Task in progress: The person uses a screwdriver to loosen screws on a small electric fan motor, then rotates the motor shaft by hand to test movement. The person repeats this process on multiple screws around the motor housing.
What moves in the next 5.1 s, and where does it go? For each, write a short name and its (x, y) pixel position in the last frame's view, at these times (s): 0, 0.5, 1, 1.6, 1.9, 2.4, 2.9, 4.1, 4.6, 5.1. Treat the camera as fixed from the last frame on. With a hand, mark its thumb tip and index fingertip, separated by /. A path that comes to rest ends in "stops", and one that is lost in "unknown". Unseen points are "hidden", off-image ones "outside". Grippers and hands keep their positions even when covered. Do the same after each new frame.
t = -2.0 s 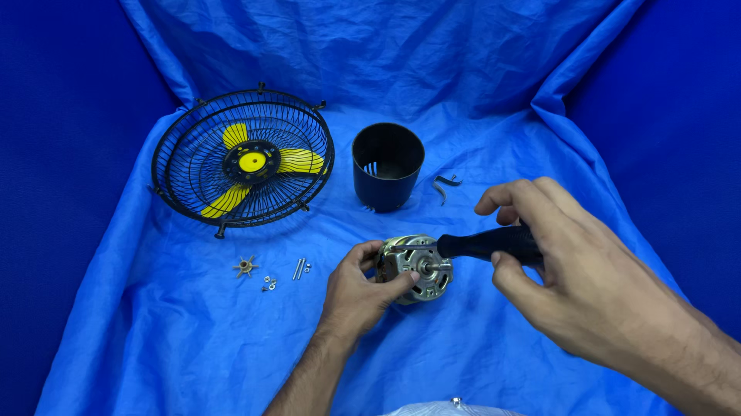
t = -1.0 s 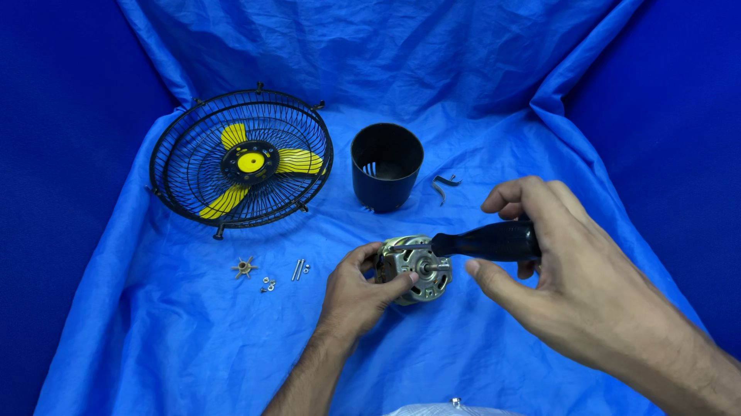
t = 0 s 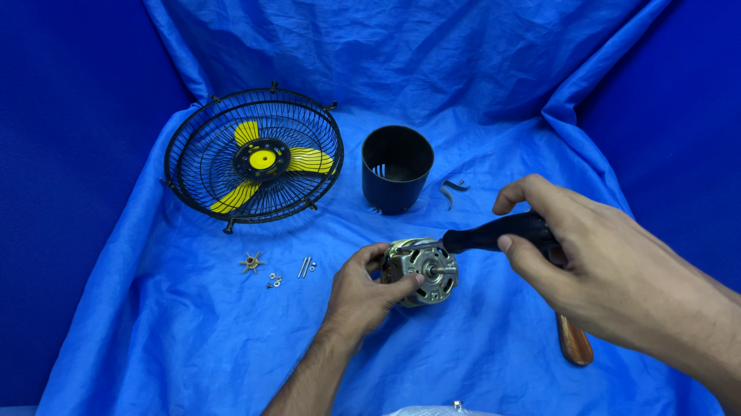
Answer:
right hand: (497, 229)/(505, 218) (502, 223)/(513, 222) (504, 246)/(532, 217) (491, 242)/(522, 198) (495, 234)/(511, 219) (498, 216)/(513, 210) (490, 232)/(503, 188) (514, 204)/(533, 207) (511, 239)/(516, 188) (490, 224)/(503, 196)

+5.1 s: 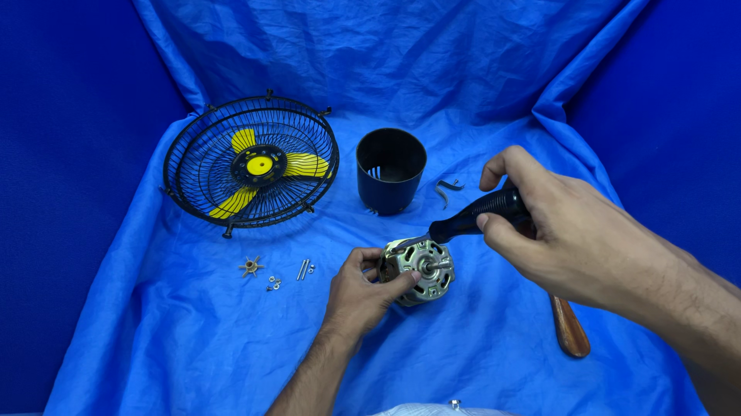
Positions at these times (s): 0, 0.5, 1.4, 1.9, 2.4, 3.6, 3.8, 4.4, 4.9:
black-handled screwdriver: (455, 225) (451, 224) (459, 236) (468, 230) (496, 235) (552, 269) (549, 267) (541, 264) (539, 254)
metal fan motor: (416, 270) (417, 272) (420, 272) (422, 274) (428, 269) (444, 277) stops
left hand: (416, 277)/(385, 258) (417, 278)/(386, 260) (421, 280)/(386, 255) (425, 280)/(390, 255) (441, 272)/(397, 255) (462, 301)/(421, 258) (462, 300)/(422, 259) (460, 288)/(414, 258) (459, 287)/(412, 255)
right hand: (481, 222)/(493, 195) (478, 219)/(482, 198) (477, 257)/(478, 213) (476, 233)/(494, 183) (524, 213)/(528, 207) (592, 277)/(584, 261) (582, 277)/(579, 257) (576, 292)/(594, 250) (590, 279)/(592, 247)

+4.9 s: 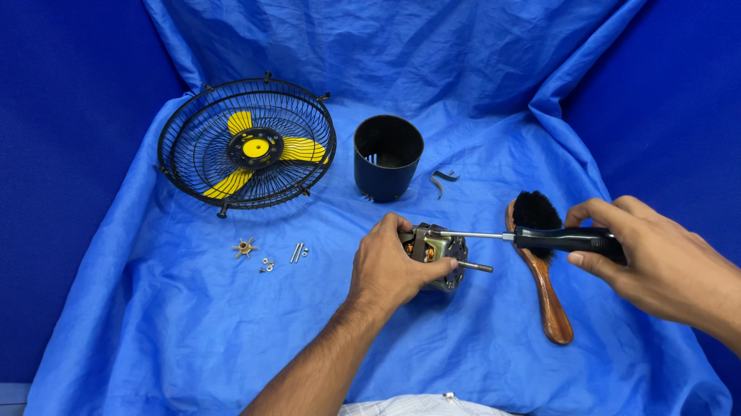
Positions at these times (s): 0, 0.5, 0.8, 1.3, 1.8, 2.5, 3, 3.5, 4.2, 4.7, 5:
black-handled screwdriver: (531, 238) (519, 224) (501, 207) (480, 188) (460, 182) (485, 213) (468, 206) (454, 204) (414, 188) (436, 197) (426, 202)
metal fan motor: (435, 257) (428, 252) (422, 250) (416, 248) (412, 243) (415, 256) (415, 255) (415, 255) (409, 257) stops
left hand: (453, 266)/(409, 234) (445, 260)/(399, 232) (434, 256)/(400, 232) (422, 255)/(393, 226) (372, 214)/(385, 221) (385, 229)/(392, 231) (382, 231)/(390, 233) (379, 234)/(386, 233) (371, 236)/(384, 235) (369, 237)/(378, 241) (369, 232)/(380, 240)
right hand: (580, 263)/(583, 233) (572, 249)/(568, 210) (536, 209)/(543, 170) (551, 175)/(575, 143) (487, 161)/(496, 127) (542, 219)/(574, 175) (528, 195)/(529, 164) (479, 199)/(486, 159) (430, 184)/(434, 146) (466, 166)/(494, 158) (467, 194)/(453, 177)

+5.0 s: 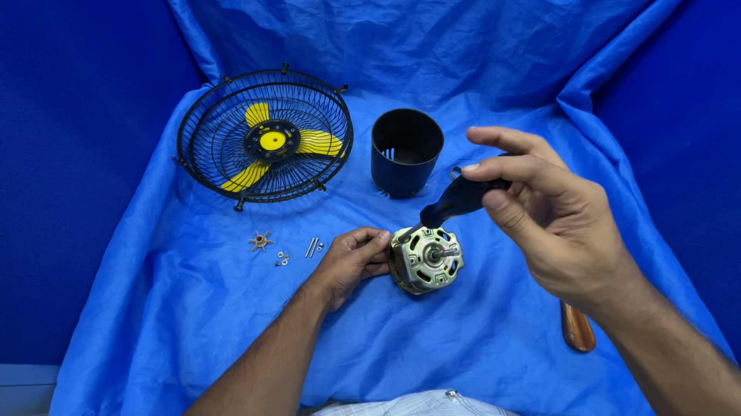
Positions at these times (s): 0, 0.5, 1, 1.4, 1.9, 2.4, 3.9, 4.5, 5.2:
black-handled screwdriver: (445, 208) (444, 222) (433, 187) (432, 186) (444, 182) (440, 184) (433, 185) (439, 180) (424, 189)
right hand: (489, 201)/(474, 182) (455, 208)/(481, 174) (455, 164)/(449, 120) (449, 163)/(441, 130) (459, 152)/(476, 135) (452, 145)/(466, 131) (462, 163)/(466, 153) (478, 127)/(461, 121) (428, 166)/(431, 152)

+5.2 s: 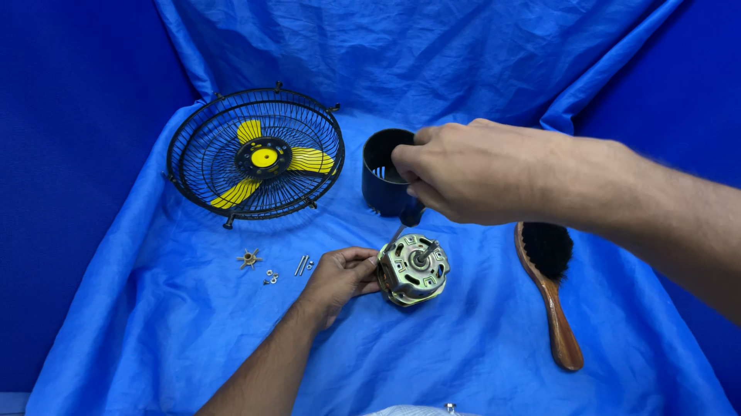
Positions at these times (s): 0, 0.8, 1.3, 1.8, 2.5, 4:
black-handled screwdriver: (412, 211) (393, 193) (401, 211) (410, 216) (421, 208) (402, 203)
right hand: (416, 190)/(419, 176) (389, 198)/(364, 175) (391, 188)/(411, 156) (403, 202)/(420, 146) (408, 171)/(445, 154) (385, 155)/(370, 142)

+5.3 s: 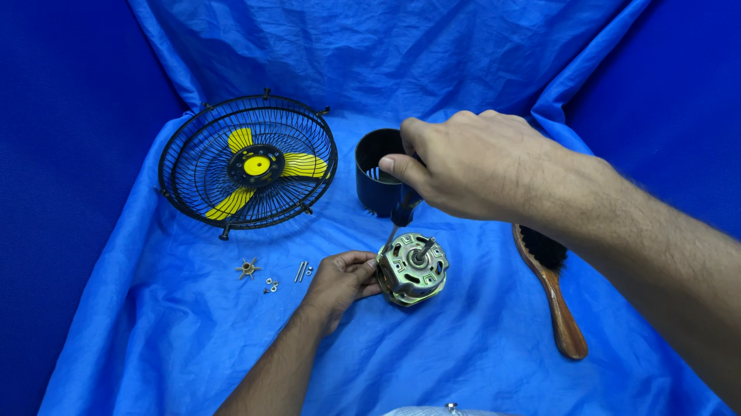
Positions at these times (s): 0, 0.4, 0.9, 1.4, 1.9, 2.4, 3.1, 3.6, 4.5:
black-handled screwdriver: (405, 207) (406, 199) (409, 206) (402, 210) (399, 214) (402, 212) (410, 212) (440, 215) (424, 226)
right hand: (395, 170)/(431, 157) (398, 210)/(402, 163) (406, 159)/(432, 159) (394, 195)/(396, 165) (365, 197)/(378, 144) (403, 196)/(380, 155) (399, 197)/(403, 158) (465, 197)/(441, 168) (471, 220)/(474, 184)

